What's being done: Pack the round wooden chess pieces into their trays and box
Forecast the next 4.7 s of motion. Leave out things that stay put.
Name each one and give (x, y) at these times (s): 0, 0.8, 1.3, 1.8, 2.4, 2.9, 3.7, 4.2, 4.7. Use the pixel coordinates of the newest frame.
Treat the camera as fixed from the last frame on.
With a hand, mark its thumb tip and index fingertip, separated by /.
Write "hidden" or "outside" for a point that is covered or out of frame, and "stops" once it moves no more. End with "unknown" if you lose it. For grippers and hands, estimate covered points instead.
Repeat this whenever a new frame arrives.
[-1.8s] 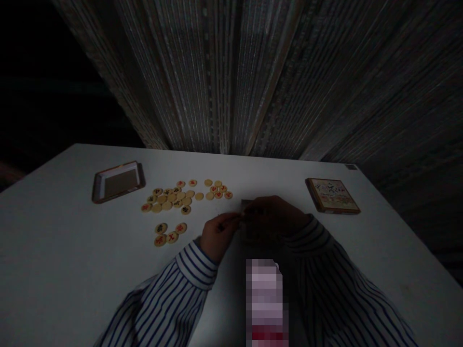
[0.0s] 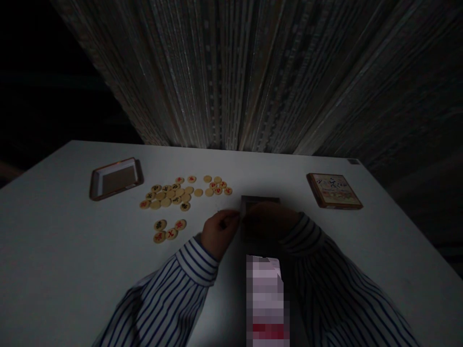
left hand: (237, 219)/(240, 215) (238, 221)/(241, 216) (241, 229)/(243, 214) (243, 238)/(247, 213) (243, 239)/(245, 215) (243, 238)/(246, 216) (243, 238)/(245, 216) (243, 238)/(246, 216) (243, 240)/(248, 224)
right hand: (249, 226)/(245, 231) (248, 228)/(245, 233) (247, 226)/(247, 231) (248, 228)/(246, 230) (248, 229)/(245, 233) (248, 229)/(247, 232) (249, 227)/(249, 230) (248, 226)/(248, 228) (261, 228)/(258, 231)

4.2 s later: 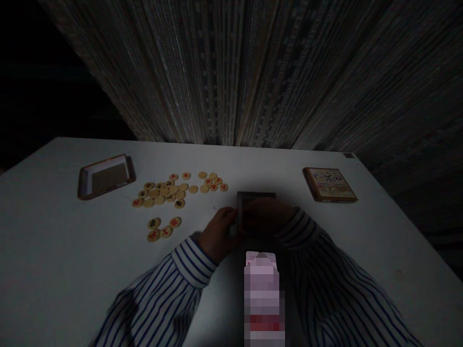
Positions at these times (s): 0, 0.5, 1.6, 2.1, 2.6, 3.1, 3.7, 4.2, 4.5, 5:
left hand: (240, 233)/(242, 211) (239, 235)/(244, 219) (240, 234)/(243, 222) (240, 234)/(244, 224) (240, 234)/(244, 222) (241, 233)/(243, 219) stops
right hand: (245, 221)/(245, 224) (257, 223)/(254, 226) (256, 223)/(253, 224) (255, 223)/(254, 224) (255, 222)/(254, 224) (265, 220)/(262, 223) (267, 223)/(263, 225) (266, 223)/(262, 225) (265, 222)/(261, 223) (269, 221)/(266, 223)

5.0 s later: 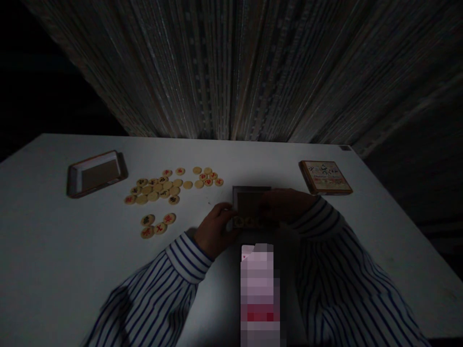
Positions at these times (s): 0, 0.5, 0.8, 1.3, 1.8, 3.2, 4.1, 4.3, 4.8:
left hand: (236, 228)/(238, 213) (236, 229)/(238, 213) (236, 229)/(238, 213) (236, 229)/(237, 205) (236, 228)/(236, 205) (218, 212)/(224, 211) (193, 236)/(201, 228) (187, 238)/(195, 229) (169, 231)/(180, 223)
right hand: (265, 215)/(261, 217) (267, 215)/(261, 217) (263, 209)/(261, 210) (276, 210)/(271, 196) (278, 219)/(270, 206) (281, 210)/(279, 214) (255, 215)/(249, 209) (248, 213)/(240, 206) (235, 207)/(227, 203)

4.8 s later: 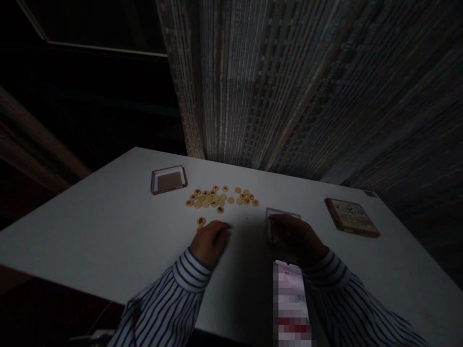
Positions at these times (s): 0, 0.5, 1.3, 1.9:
left hand: (225, 231)/(231, 228) (213, 215)/(214, 211) (197, 200)/(199, 202) (188, 200)/(189, 199)
right hand: (276, 223)/(268, 219) (267, 220)/(261, 217) (252, 226)/(246, 222) (239, 222)/(235, 219)

